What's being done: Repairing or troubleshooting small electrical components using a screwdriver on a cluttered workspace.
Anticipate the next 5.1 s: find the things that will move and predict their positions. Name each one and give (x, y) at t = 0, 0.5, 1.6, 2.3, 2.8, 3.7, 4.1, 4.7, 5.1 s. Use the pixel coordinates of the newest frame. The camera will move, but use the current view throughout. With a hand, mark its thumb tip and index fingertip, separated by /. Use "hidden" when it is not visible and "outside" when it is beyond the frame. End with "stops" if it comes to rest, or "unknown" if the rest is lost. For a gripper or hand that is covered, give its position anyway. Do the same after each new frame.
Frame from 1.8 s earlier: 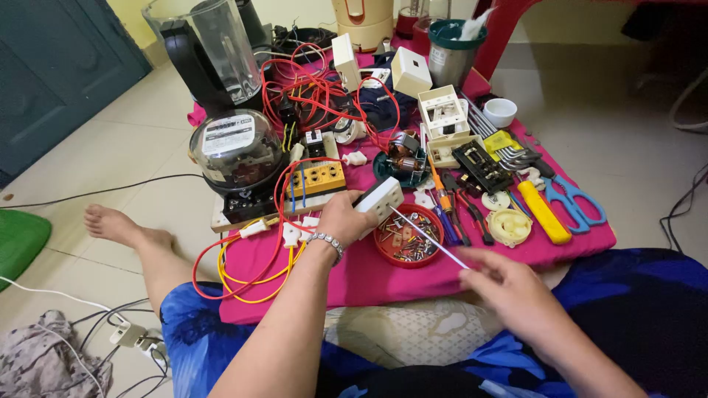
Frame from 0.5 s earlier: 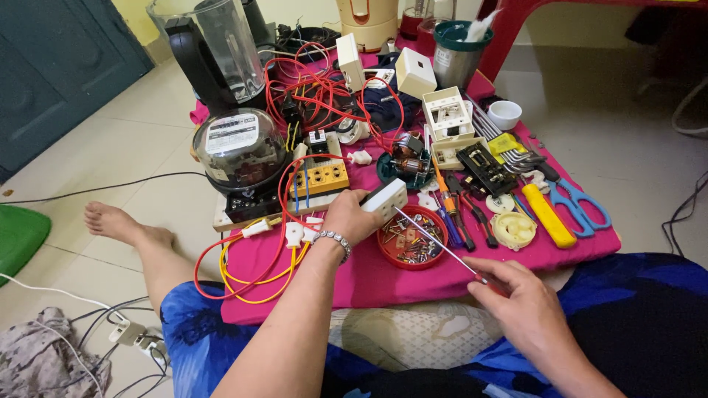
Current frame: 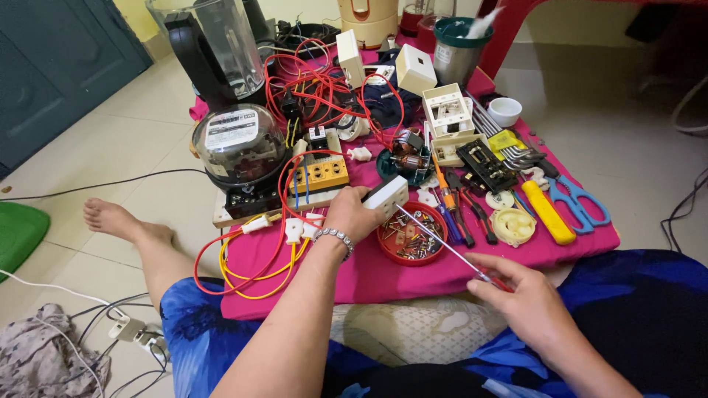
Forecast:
right hand: (473, 290)/(467, 260) (472, 287)/(465, 256) (469, 289)/(462, 279) (480, 276)/(466, 266) (487, 273)/(466, 268) (483, 277)/(469, 267) (485, 275)/(472, 265) (482, 282)/(471, 265) (477, 288)/(469, 269)

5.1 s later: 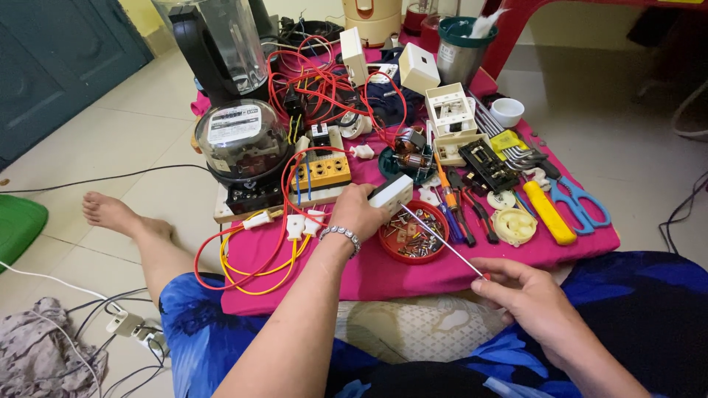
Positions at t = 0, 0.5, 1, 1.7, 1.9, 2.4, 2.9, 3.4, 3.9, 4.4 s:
long red-handled screwdriver: (464, 259) (470, 256) (468, 259) (468, 264) (469, 260) (454, 259) (449, 257) (450, 262) (448, 263) (450, 256)
left hand: (384, 216)/(378, 198) (386, 216)/(380, 200) (381, 219)/(382, 198) (377, 219)/(381, 196) (374, 218)/(378, 191) (377, 220)/(368, 183) (375, 221)/(371, 181) (378, 221)/(376, 181) (378, 213)/(376, 174) (377, 213)/(375, 173)
right hand: (478, 287)/(469, 269) (486, 280)/(478, 266) (484, 281)/(475, 269) (479, 281)/(472, 270) (483, 281)/(474, 269) (471, 283)/(462, 267) (469, 278)/(456, 264) (464, 283)/(452, 265) (467, 273)/(445, 262) (462, 283)/(446, 251)

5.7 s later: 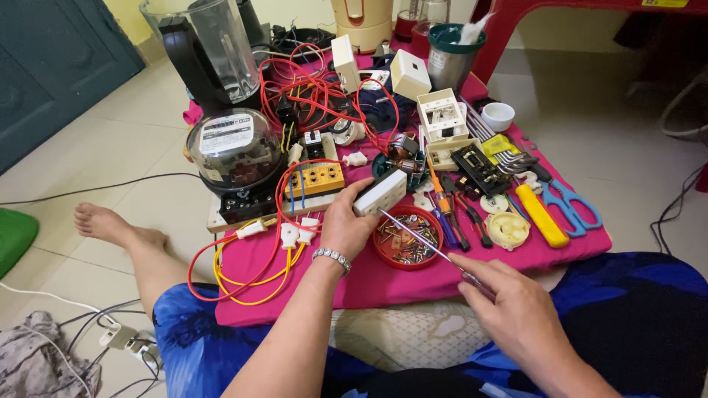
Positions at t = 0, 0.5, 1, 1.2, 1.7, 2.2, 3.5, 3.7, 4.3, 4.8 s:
right hand: (465, 290)/(454, 258) (458, 284)/(455, 259) (459, 286)/(460, 260) (469, 281)/(453, 278) (468, 290)/(465, 267) (469, 291)/(457, 261) (475, 274)/(460, 289) (472, 288)/(464, 266) (475, 280)/(461, 277) (476, 285)/(467, 263)

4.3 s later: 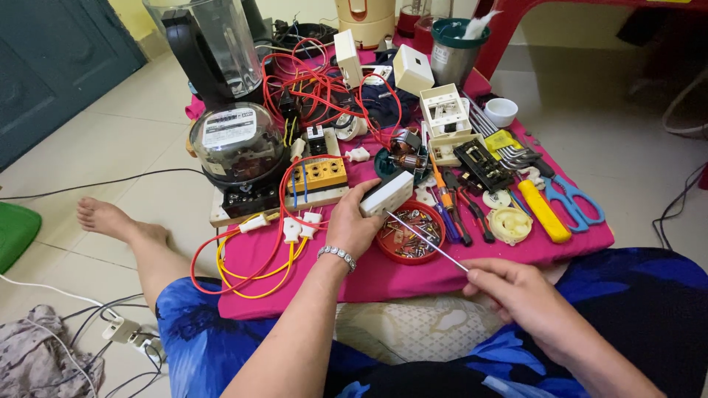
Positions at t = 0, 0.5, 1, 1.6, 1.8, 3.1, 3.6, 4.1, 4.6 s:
right hand: (475, 275)/(461, 272) (476, 280)/(467, 258) (479, 265)/(473, 293) (475, 275)/(468, 256) (478, 275)/(468, 259) stops

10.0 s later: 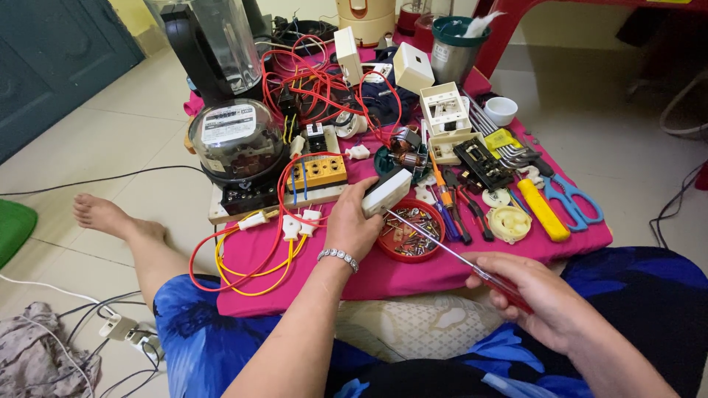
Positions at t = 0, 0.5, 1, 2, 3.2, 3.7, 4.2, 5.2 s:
white and black power socket block: (386, 191) (386, 192) (385, 193) (389, 188) (388, 180) (390, 188) (372, 180) (360, 196)
long red-handled screwdriver: (458, 256) (455, 257) (453, 249) (460, 251) (415, 197) (413, 193) (427, 189) (411, 193)
left hand: (375, 219)/(375, 180) (372, 220)/(373, 180) (370, 220)/(373, 182) (370, 218)/(379, 176) (393, 215)/(375, 165) (391, 224)/(385, 170) (377, 211)/(364, 166) (366, 214)/(348, 184)
right hand: (486, 257)/(469, 276) (475, 267)/(464, 287) (474, 271)/(463, 257) (481, 266)/(466, 259) (389, 199)/(398, 203) (392, 204)/(397, 204) (411, 208)/(411, 208) (402, 216)/(403, 216)

